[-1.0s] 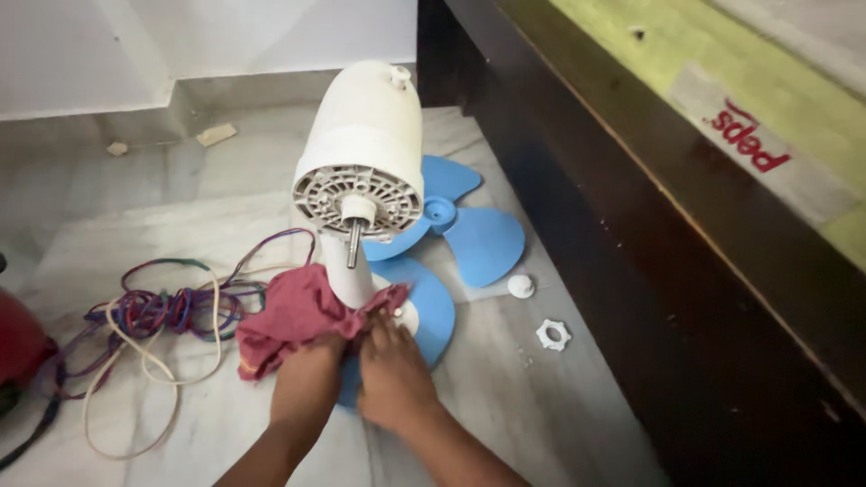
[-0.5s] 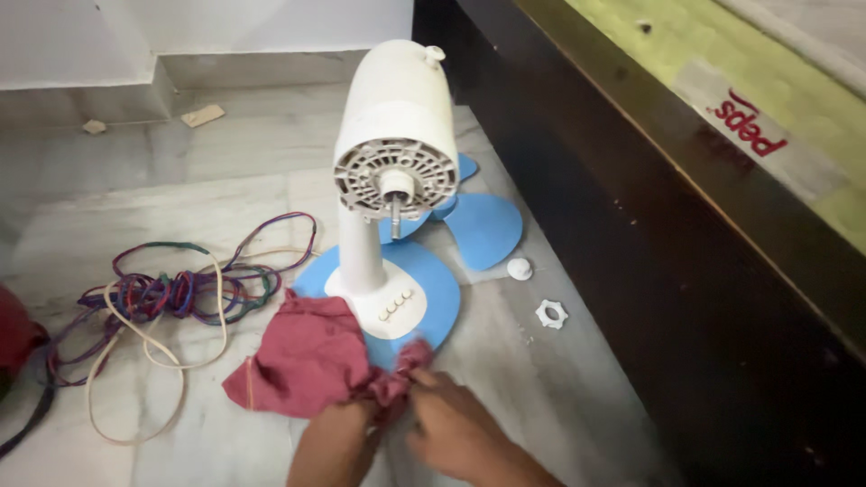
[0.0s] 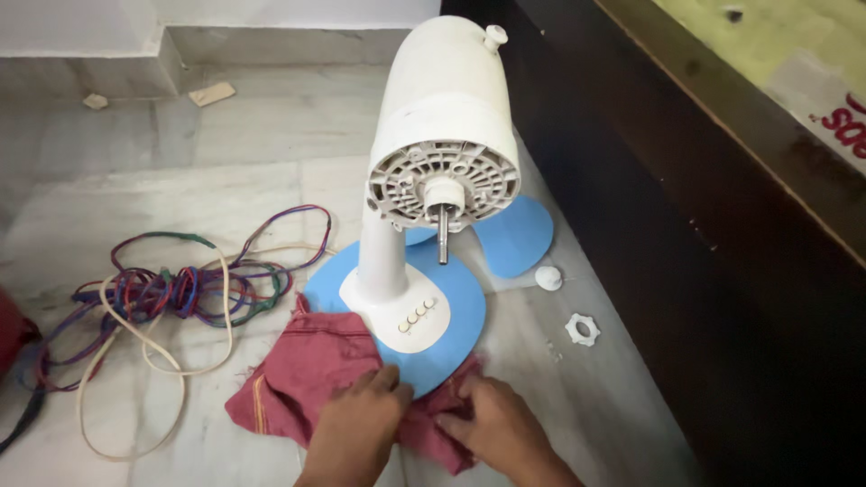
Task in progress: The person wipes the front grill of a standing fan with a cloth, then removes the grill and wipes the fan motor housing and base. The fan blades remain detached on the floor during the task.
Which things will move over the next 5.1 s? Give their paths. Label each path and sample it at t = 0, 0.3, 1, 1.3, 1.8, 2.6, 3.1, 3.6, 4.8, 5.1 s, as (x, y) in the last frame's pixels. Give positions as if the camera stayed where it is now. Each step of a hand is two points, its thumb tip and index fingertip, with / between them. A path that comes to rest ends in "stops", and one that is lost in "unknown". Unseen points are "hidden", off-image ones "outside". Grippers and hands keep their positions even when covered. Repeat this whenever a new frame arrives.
pinkish-red cloth: (332, 379) (394, 414) (423, 407) (422, 400) (419, 405) (426, 416) (436, 387) (347, 405) (367, 397) (383, 390)
white table fan body with blue base: (413, 216) (409, 224) (409, 224) (409, 224) (409, 224) (409, 224) (412, 224) (322, 240) (324, 256) (324, 256)
left hand: (393, 412)/(406, 390) (388, 368)/(393, 390) (406, 376)/(400, 341) (411, 392)/(412, 351) (412, 402)/(393, 347) (416, 420)/(425, 377) (410, 402)/(416, 371) (298, 393)/(304, 381) (392, 389)/(398, 369) (390, 368)/(392, 332)
right hand: (445, 424)/(455, 410) (464, 371)/(453, 418) (448, 351)/(446, 326) (426, 380)/(404, 329) (421, 388)/(404, 331) (435, 359)/(429, 335) (449, 314)/(470, 279) (380, 415)/(389, 377) (392, 344)/(380, 319) (395, 310)/(386, 287)

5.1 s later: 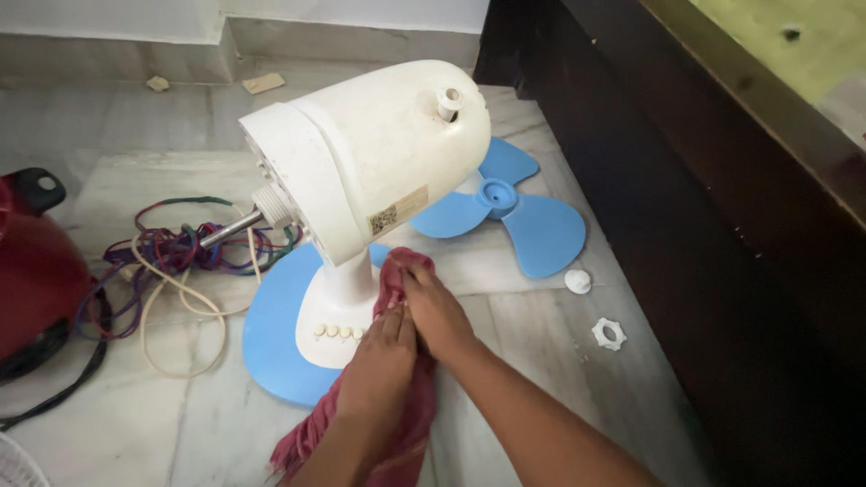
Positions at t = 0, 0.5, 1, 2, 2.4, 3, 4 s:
pinkish-red cloth: (392, 372) (359, 399) (339, 384) (336, 407) (384, 398) (381, 365) (461, 199)
white table fan body with blue base: (349, 237) (344, 223) (351, 223) (413, 194) (453, 177) (471, 186) (485, 192)
left hand: (400, 350)/(405, 316) (335, 376)/(342, 371) (289, 372)/(299, 345) (321, 345)/(327, 338) (374, 350)/(378, 342) (361, 338)/(371, 297) (443, 171)/(451, 180)
right hand: (410, 296)/(402, 274) (391, 408)/(384, 370) (362, 399)/(383, 348) (375, 383)/(370, 357) (454, 359)/(453, 349) (416, 369)/(412, 349) (437, 217)/(461, 202)

